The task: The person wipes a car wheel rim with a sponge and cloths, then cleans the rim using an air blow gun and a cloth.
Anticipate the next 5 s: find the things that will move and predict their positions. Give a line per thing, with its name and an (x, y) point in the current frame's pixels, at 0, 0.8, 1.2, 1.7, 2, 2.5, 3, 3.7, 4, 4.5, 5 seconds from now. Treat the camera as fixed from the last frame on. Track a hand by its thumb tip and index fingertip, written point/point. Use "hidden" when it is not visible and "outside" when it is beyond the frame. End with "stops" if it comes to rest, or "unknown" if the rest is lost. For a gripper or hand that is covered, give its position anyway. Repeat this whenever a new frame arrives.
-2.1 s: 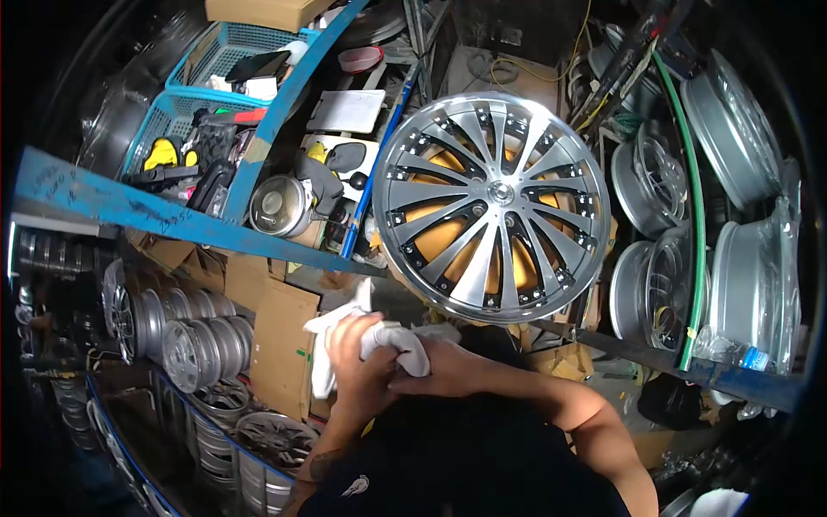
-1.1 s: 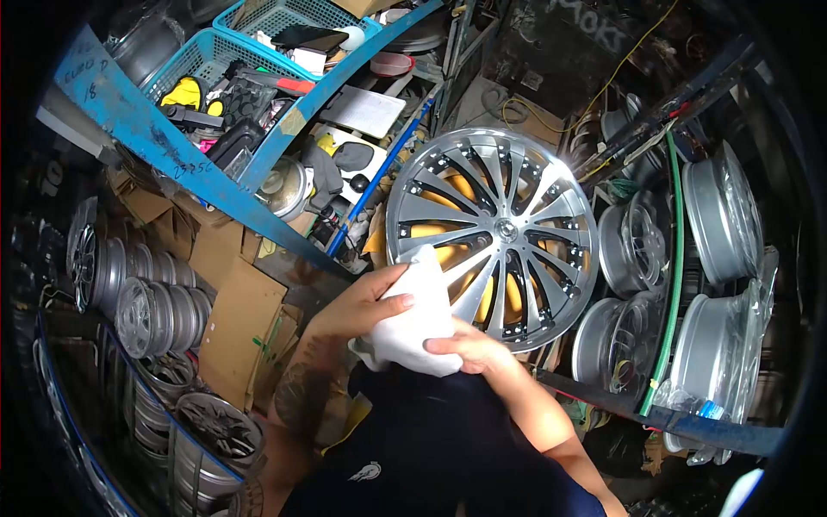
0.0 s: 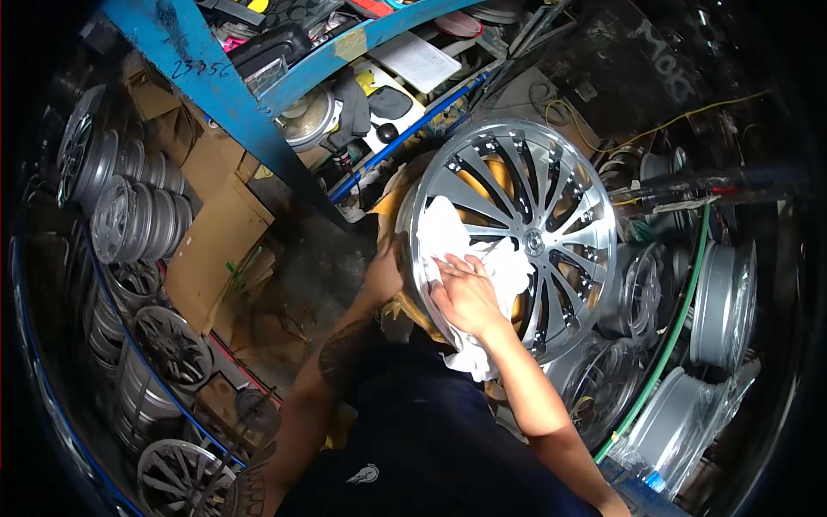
white cloth: (472, 274) (463, 274) (482, 284) (494, 300) (502, 300) (501, 293) (519, 284) (512, 266) (510, 264) (498, 295) (506, 282)
left hand: (405, 263)/(401, 233) (418, 288)/(415, 262) (416, 289)/(405, 250) (417, 287)/(405, 244) (416, 290)/(404, 242) (420, 289)/(403, 247) (419, 291)/(406, 248) (419, 290)/(407, 251) (416, 295)/(409, 259) (405, 296)/(403, 253) (402, 291)/(406, 255)
right hand: (436, 283)/(439, 263) (428, 289)/(430, 273) (453, 283)/(461, 278) (461, 277)/(471, 272) (480, 278)/(489, 279) (483, 286)/(492, 280) (503, 274)/(514, 260) (474, 271)/(487, 252) (476, 271)/(486, 250) (524, 243)/(521, 241) (503, 261)/(510, 253)

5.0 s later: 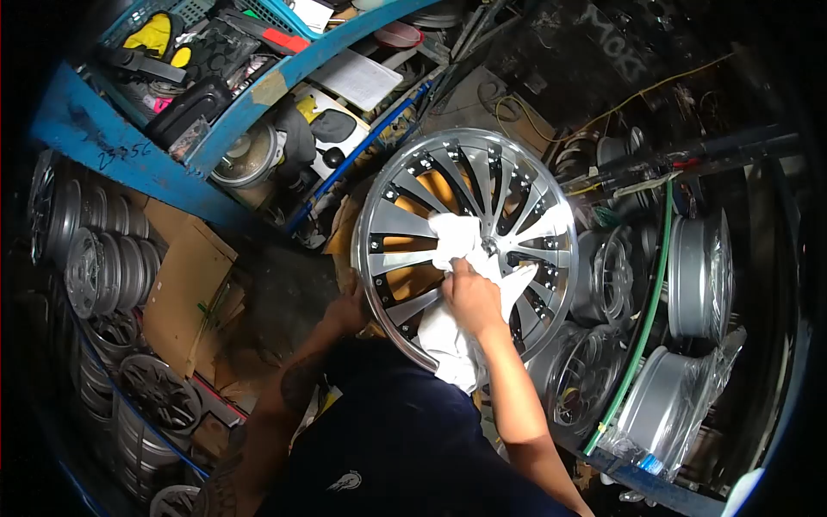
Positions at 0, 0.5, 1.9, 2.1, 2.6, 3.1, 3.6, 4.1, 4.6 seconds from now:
white cloth: (460, 297) (450, 297) (435, 281) (427, 280) (475, 311) (445, 289) (436, 286) (438, 292) (440, 295)
right hand: (454, 277)/(461, 267) (469, 261)/(458, 254) (390, 282)/(381, 260) (382, 273)/(377, 256) (538, 275)/(528, 262) (398, 287)/(390, 261) (376, 264)/(378, 239) (386, 265)/(381, 243) (393, 260)/(391, 252)

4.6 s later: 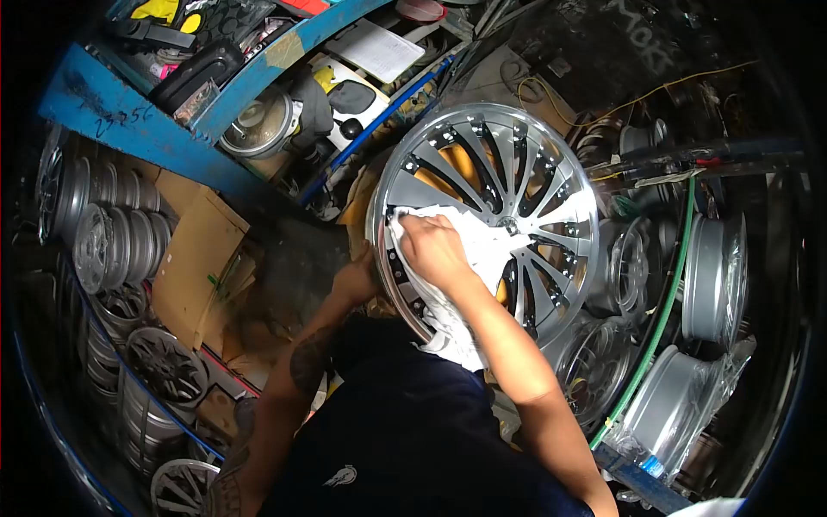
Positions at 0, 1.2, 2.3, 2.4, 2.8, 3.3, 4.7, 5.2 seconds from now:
white cloth: (459, 274) (478, 272) (442, 254) (448, 259) (490, 267) (477, 252) (532, 263) (531, 291)
left hand: (377, 284)/(370, 246) (375, 275)/(371, 243) (373, 274)/(367, 247) (372, 272)/(366, 246) (377, 271)/(370, 254) (376, 277)/(368, 263) (396, 291)/(386, 266) (391, 289)/(381, 266)
right hand: (412, 235)/(409, 227) (488, 235)/(496, 223) (422, 182)/(430, 173) (432, 190)/(440, 180) (574, 228)/(557, 225) (478, 234)/(480, 215) (493, 244)/(500, 220) (559, 271)/(555, 269)

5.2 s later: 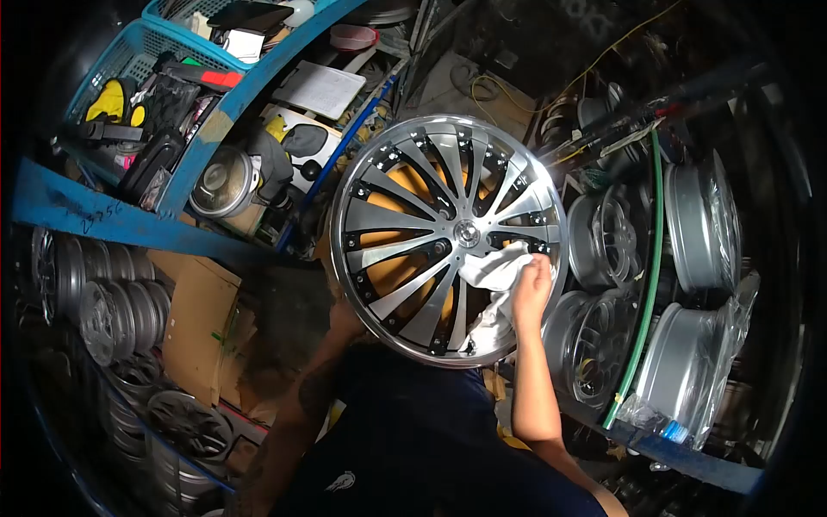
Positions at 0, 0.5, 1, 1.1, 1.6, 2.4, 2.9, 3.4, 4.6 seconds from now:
white cloth: (500, 287) (520, 292) (510, 296) (512, 297) (516, 293) (504, 282) (496, 282) stops
left hand: (374, 313)/(362, 294) (373, 313)/(364, 289) (330, 280)/(327, 257) (323, 275)/(321, 250) (472, 308)/(475, 297) (442, 260)/(445, 255) (435, 246)/(436, 239) (317, 229)/(322, 221) (346, 273)/(337, 255)
right hand: (524, 261)/(520, 260) (496, 284)/(499, 273) (506, 307)/(508, 288) (499, 309)/(500, 292) (499, 305)/(497, 297) (450, 264)/(451, 259) (460, 241)/(461, 235) (453, 232)/(450, 225) (451, 227)/(448, 222)

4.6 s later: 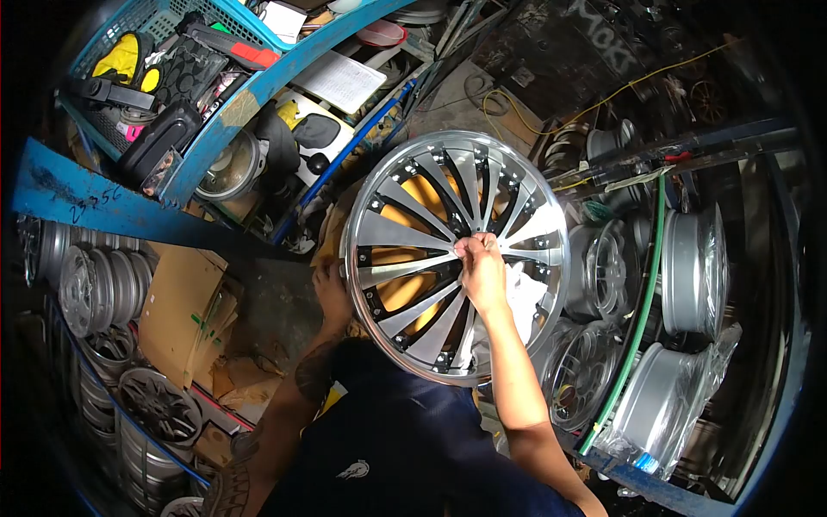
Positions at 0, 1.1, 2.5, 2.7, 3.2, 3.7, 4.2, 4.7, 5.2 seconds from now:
white cloth: (504, 308) (501, 309) (500, 312) (493, 307) (500, 316) (503, 303) (544, 317) (536, 239) (395, 350)
left hand: (345, 278)/(338, 258) (341, 283)/(340, 260) (349, 282)/(340, 259) (348, 282)/(339, 259) (354, 283)/(340, 256) (352, 287)/(341, 261) (358, 250)/(347, 204) (527, 258)/(526, 240) (382, 388)/(350, 385)
right hand: (464, 250)/(462, 245) (461, 251)/(463, 248) (461, 258)/(464, 252) (458, 249)/(468, 246) (501, 274)/(493, 272) (463, 254)/(466, 248) (511, 275)/(510, 260) (651, 143)/(660, 142) (667, 146)/(662, 153)

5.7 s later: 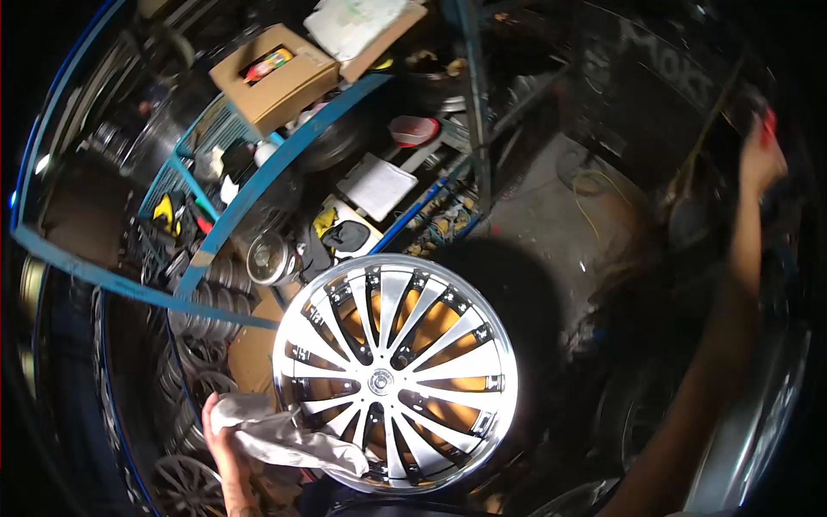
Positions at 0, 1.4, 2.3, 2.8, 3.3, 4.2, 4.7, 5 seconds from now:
white cloth: (278, 437) (175, 482) (250, 440) (245, 442) (235, 431) (242, 435) stops
air blow gun with red-orange handle: (768, 129) (423, 510) (399, 504) outside (354, 495) (368, 440) (353, 421) (346, 416)
left hand: (226, 430)/(209, 395) (145, 493)/outside (264, 432)/(295, 422) (271, 448)/(285, 457) (254, 444)/(264, 453) (272, 442)/(278, 448) (274, 442)/(283, 448) (270, 435)/(278, 438)
right hand: (759, 121)/(766, 142) (393, 503)/outside (362, 504)/outside outside (322, 496)/(356, 515) (340, 448)/(378, 460) (332, 430)/(363, 442) (327, 423)/(356, 433)

